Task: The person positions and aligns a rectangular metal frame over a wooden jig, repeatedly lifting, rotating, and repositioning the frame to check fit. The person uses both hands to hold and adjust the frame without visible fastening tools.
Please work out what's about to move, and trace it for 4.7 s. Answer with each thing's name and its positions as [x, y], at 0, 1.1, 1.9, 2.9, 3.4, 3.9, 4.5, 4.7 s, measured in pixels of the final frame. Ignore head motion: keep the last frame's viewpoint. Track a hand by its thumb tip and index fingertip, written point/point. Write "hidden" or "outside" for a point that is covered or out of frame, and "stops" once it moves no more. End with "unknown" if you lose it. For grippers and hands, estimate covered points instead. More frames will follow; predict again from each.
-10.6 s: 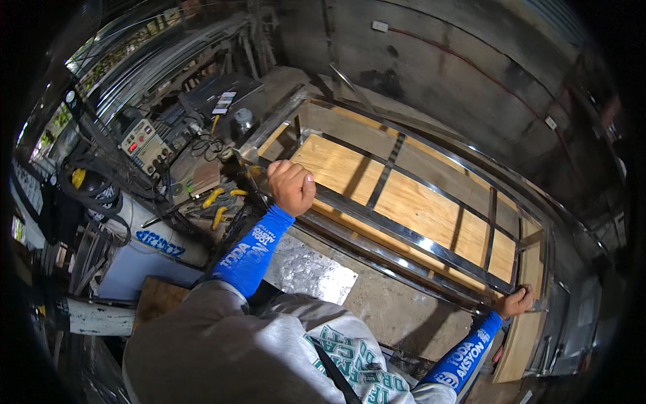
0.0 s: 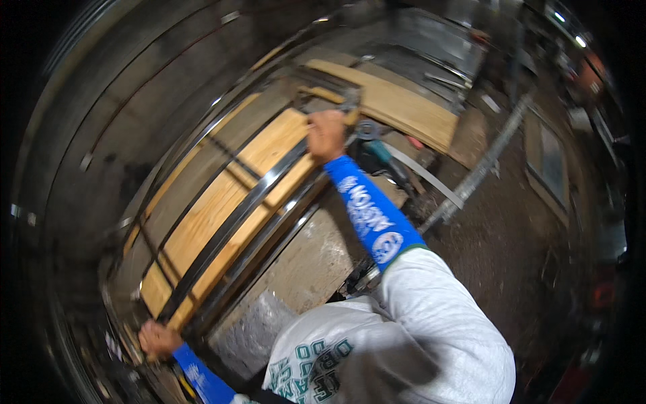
rectangular steel tube frame: [230, 192] [198, 224] [197, 221] [202, 222] [195, 240] [195, 253] [203, 237] [198, 244]
long plywood board: [230, 197] [202, 230] [202, 228] [206, 229] [200, 245] [197, 260] [208, 248] [202, 253]
left hand: [147, 323]/[151, 322] [155, 325]/[163, 328] [154, 324]/[163, 328] [153, 320]/[164, 326] [153, 323]/[154, 323] [138, 294]/[143, 305] [146, 285]/[148, 285] [144, 287]/[149, 288]

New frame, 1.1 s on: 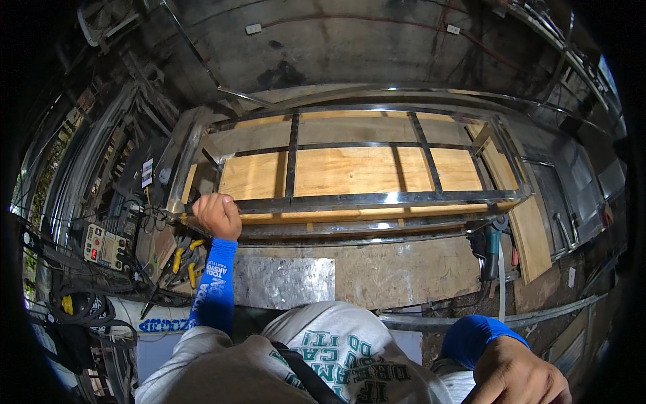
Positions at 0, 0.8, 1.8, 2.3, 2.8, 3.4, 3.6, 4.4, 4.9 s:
rectangular steel tube frame: [353, 167] [354, 164] [362, 170] [341, 176] [325, 183] [337, 177] [328, 177] [325, 180] [320, 180]
long plywood board: [351, 174] [352, 172] [360, 178] [340, 183] [319, 189] [332, 187] [322, 186] stops
left hand: [227, 197]/[230, 205] [228, 195]/[229, 205] [228, 191]/[230, 203] [222, 191]/[221, 192] [229, 157]/[222, 169] [237, 157]/[237, 159] [236, 158]/[238, 162] [250, 142]/[246, 152] [246, 143]/[240, 153]

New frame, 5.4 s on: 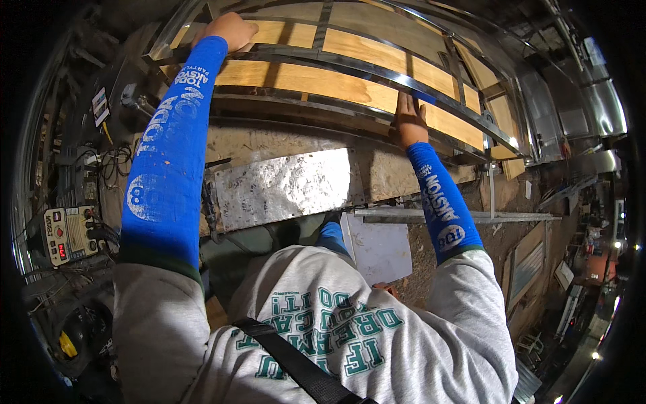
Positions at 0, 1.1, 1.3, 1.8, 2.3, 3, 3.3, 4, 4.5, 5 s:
rectangular steel tube frame: [363, 61] [345, 57] [343, 56] [337, 57] [341, 57] [342, 54] [371, 66] [371, 66] [367, 63] [367, 63]
long plywood board: [358, 71] [341, 71] [338, 70] [336, 70] [337, 68] [336, 63] [369, 76] [368, 75] stops
left hand: [249, 32]/[241, 32] [259, 41]/[252, 37] [257, 40]/[250, 36] [260, 33]/[249, 34] [255, 43]/[251, 41] [260, 39]/[256, 39] [239, 40]/[233, 42] [243, 37]/[226, 51] stops
right hand: [396, 119]/[405, 91] [407, 115]/[411, 89] [407, 114]/[410, 88] [405, 114]/[409, 88] [402, 114]/[408, 90] [402, 118]/[409, 96] [388, 114]/[397, 94] [387, 110]/[398, 88] stops

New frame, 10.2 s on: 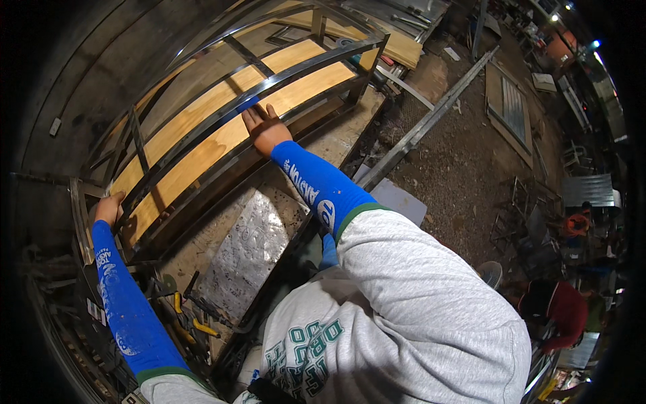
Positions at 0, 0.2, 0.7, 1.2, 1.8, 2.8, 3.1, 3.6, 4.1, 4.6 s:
rectangular steel tube frame: [207, 119] [212, 114] [206, 116] [207, 115] [212, 113] [217, 119] [211, 121] [211, 122] [215, 131] [201, 128]
long plywood board: [212, 124] [217, 120] [211, 121] [212, 121] [219, 120] [220, 123] [216, 126] [216, 126] [219, 136] [204, 137]
left hand: [122, 191]/[120, 205] [126, 187]/[122, 201] [123, 186]/[120, 203] [125, 189]/[122, 198] [126, 199]/[122, 213] [127, 217]/[124, 228] [130, 212]/[125, 233] [129, 212]/[125, 231] [128, 212]/[124, 233] [134, 203]/[126, 217]
right hand: [254, 131]/[247, 109] [256, 126]/[252, 106] [253, 126]/[249, 106] [255, 128]/[248, 107] [292, 95]/[295, 72] [292, 68]/[306, 48] [290, 69]/[305, 48] [293, 75]/[302, 51] unknown

